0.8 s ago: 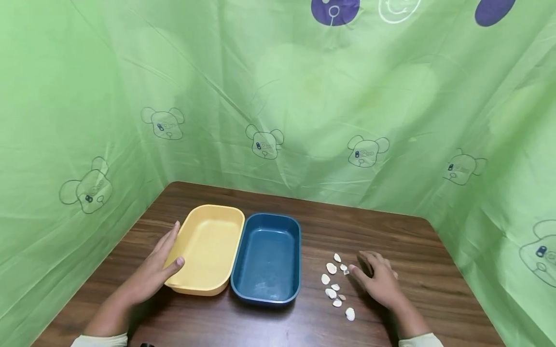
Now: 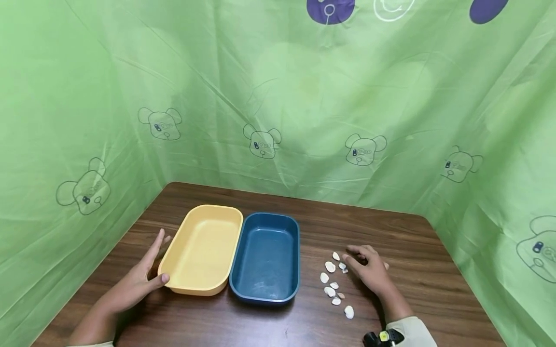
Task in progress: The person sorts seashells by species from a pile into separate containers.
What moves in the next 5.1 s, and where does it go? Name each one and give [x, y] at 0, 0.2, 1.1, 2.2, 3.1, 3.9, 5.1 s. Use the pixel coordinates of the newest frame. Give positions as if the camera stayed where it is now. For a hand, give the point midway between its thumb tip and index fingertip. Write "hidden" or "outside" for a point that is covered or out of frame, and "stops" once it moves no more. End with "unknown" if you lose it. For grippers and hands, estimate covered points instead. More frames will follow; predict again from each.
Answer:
left hand: [163, 253] [163, 258] [168, 267] stops
right hand: [346, 254] [342, 254] [336, 256] [335, 258] [336, 260] [337, 260] [340, 252]

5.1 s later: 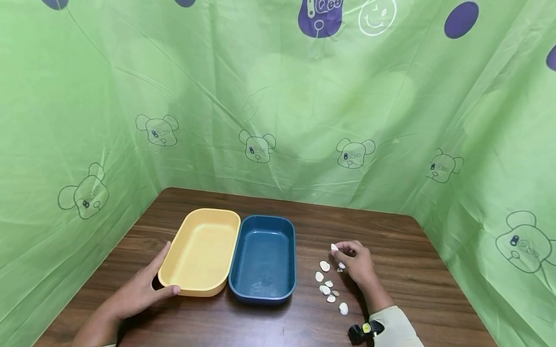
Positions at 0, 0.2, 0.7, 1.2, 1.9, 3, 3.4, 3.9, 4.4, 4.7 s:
yellow plastic tray: [201, 252] [202, 251] [205, 250] [211, 250] [216, 250] stops
blue plastic tray: [263, 259] [264, 259] [268, 258] [274, 258] [279, 257] stops
small white seashell: [334, 248] [332, 244] [323, 238] [308, 235] [297, 233] [296, 257] stops
left hand: [169, 265] [171, 265] [176, 264] [183, 264] stops
right hand: [334, 251] [332, 248] [322, 242] [306, 239] [295, 236] [315, 235] [325, 240] [334, 247] [331, 256] [328, 263]

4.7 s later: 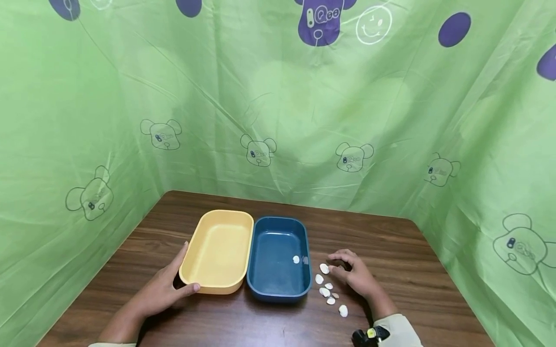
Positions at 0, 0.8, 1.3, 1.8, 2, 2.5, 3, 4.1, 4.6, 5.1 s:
large white seashell: [324, 268] [324, 268] [325, 268] [326, 264] [328, 260] [329, 252] [325, 245] [303, 239] [298, 241] [287, 271]
right hand: [328, 265] [324, 270] [324, 272] [325, 269] [327, 265] [329, 256] [325, 248] [302, 242] stops

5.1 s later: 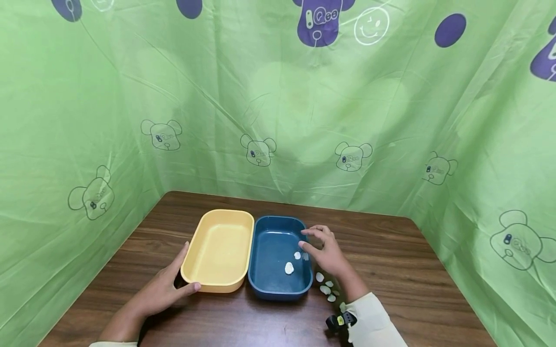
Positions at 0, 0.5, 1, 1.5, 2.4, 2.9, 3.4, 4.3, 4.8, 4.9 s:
right hand: [299, 239] [305, 241] [315, 249] [324, 259] [325, 268] [320, 276] [318, 280] [319, 278] stops

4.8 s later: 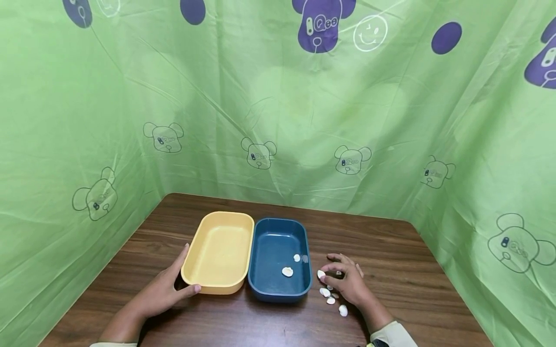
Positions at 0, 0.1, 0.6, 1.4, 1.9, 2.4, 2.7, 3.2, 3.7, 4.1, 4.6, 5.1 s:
oval white seashell: [321, 275] [321, 273] [323, 268] [322, 250] [315, 242] [305, 240] [302, 240] [294, 266] stops
right hand: [320, 277] [320, 276] [323, 272] [321, 254] [314, 245] [304, 242] [300, 242] [300, 242] [306, 241] [313, 241] [322, 249] [330, 257]

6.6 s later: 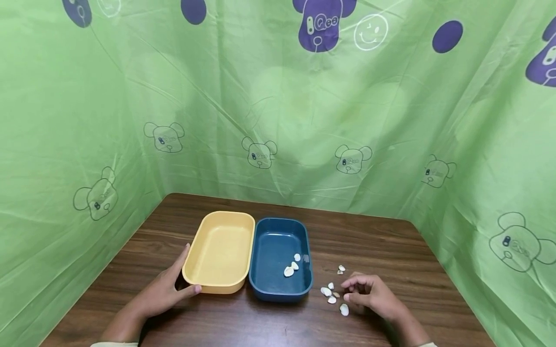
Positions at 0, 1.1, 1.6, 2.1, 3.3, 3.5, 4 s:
rounded white seashell: [344, 309] [344, 310] [344, 310] [344, 312] [346, 298] [347, 293] [344, 275]
right hand: [344, 296] [344, 311] [344, 314] [345, 316] [349, 302] [349, 297] [344, 278]

